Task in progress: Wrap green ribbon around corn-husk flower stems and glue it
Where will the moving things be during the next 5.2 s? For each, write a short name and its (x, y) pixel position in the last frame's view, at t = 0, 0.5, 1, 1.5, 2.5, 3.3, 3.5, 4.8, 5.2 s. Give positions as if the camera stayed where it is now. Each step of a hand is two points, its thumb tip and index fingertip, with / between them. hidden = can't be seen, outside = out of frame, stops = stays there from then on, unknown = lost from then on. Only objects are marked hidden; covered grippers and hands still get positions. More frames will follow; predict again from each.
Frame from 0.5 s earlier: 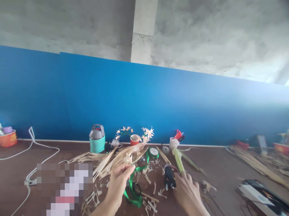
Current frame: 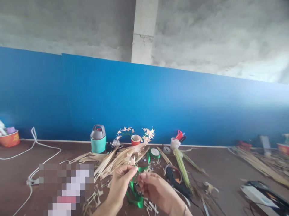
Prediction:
small corn-husk flower on a stem: (132, 161) (134, 163) (135, 162) (134, 163) (133, 165) (135, 168) (135, 168) (132, 165) (132, 166)
green satin ribbon: (132, 188) (133, 190) (133, 191) (134, 191) stops
left hand: (138, 168)/(137, 178) (140, 168)/(139, 175) (139, 169)/(136, 177) (139, 167)/(133, 178) (140, 170)/(138, 176) (142, 173)/(141, 179) (143, 173)/(143, 180) unknown

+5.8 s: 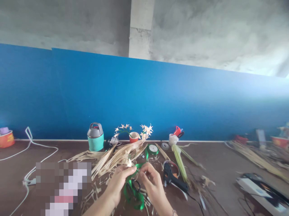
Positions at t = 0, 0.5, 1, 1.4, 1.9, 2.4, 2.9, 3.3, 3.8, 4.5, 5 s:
small corn-husk flower on a stem: (129, 163) (129, 163) (133, 160) (139, 154) (140, 154) (134, 159) (130, 162) (129, 164) stops
green satin ribbon: (131, 189) (131, 189) (131, 190) (129, 180) (131, 178) (134, 190) (130, 195) (130, 196) (129, 196) (131, 194) (131, 194)
right hand: (140, 170)/(142, 178) (141, 171)/(142, 178) (142, 168)/(144, 175) (147, 165)/(147, 170) (146, 166)/(147, 170) (142, 168)/(142, 174) (140, 171)/(142, 178) stops

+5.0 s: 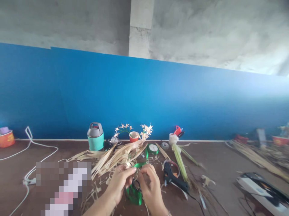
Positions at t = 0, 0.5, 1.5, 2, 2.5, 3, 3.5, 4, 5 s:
small corn-husk flower on a stem: (128, 164) (135, 159) (126, 157) (116, 168) (116, 173) (113, 171) (111, 167) (113, 168) (116, 171)
green satin ribbon: (131, 194) (136, 193) (127, 180) (135, 188) (140, 200) (126, 202) (124, 197) (121, 202) (121, 205)
black-handled scissors: (136, 185) (136, 185) (136, 185) (136, 185) (136, 185) (133, 184) (139, 191) (130, 201) (128, 198)
left hand: (136, 168)/(131, 176) (137, 168)/(138, 166) (129, 163)/(128, 167) (122, 177)/(116, 187) (122, 180)/(117, 189) (118, 174)/(117, 179) (115, 171)/(115, 172) (118, 174)/(118, 178) (122, 178)/(120, 183)
right hand: (140, 173)/(140, 179) (144, 168)/(143, 173) (134, 189)/(133, 182) (137, 175)/(134, 173) unknown

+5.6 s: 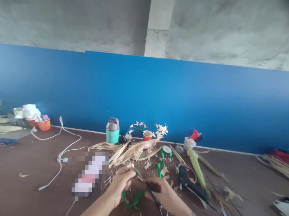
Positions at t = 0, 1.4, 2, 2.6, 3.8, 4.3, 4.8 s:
left hand: (137, 172)/(134, 175) (136, 172)/(133, 175) (134, 169)/(133, 173) (134, 169)/(132, 173) (135, 168)/(134, 174) (134, 166)/(132, 171) (135, 165)/(132, 172)
right hand: (144, 197)/(139, 187) (147, 198)/(142, 186) (146, 197)/(140, 188) (148, 197)/(143, 191) (151, 193)/(143, 184) (150, 190)/(143, 182) (150, 192)/(143, 185)

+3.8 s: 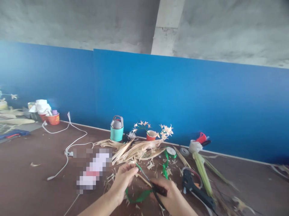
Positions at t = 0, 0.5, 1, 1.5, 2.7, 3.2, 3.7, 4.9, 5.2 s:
small corn-husk flower on a stem: (133, 161) (133, 159) (132, 159) (134, 161) (135, 160) (136, 162) (138, 160) (131, 154) (129, 154)
green satin ribbon: (142, 197) (141, 196) (141, 195) (141, 195) (142, 197) (143, 197) (138, 183) (141, 178) (141, 174)
left hand: (138, 168)/(137, 173) (137, 165)/(135, 171) (138, 165)/(135, 172) (139, 168)/(137, 173) (139, 168)/(136, 173) (139, 170)/(139, 176) (138, 166)/(139, 168) (134, 161)/(133, 160) (134, 162)/(133, 161)
right hand: (153, 194)/(145, 184) (153, 191)/(146, 182) (152, 194)/(146, 185) (153, 193)/(146, 183) (151, 193)/(145, 180) (152, 195)/(146, 182) (158, 190)/(152, 188) (155, 204)/(149, 191) (145, 196)/(143, 188)

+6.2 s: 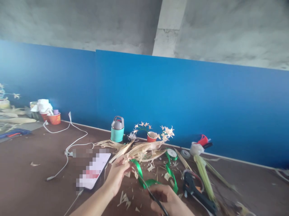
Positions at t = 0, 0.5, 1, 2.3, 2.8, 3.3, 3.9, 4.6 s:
small corn-husk flower on a stem: (126, 158) (130, 160) (131, 161) (132, 168) stops
green satin ribbon: (146, 182) (149, 181) (147, 179) (147, 170) (147, 168) (147, 168) (146, 169) (146, 171)
black-handled scissors: (149, 191) (148, 190) (149, 191) (147, 184) stops
left hand: (133, 163)/(131, 161) (130, 167)/(134, 168) (136, 163)/(134, 169) (142, 173)/(142, 178) (141, 172)/(139, 179) (142, 172)/(139, 178) (142, 174)/(139, 179) (142, 177)/(142, 179)
right hand: (149, 204)/(147, 192) (149, 200)/(145, 191) (143, 200)/(142, 188) (152, 194)/(143, 182) (152, 195)/(144, 179) stops

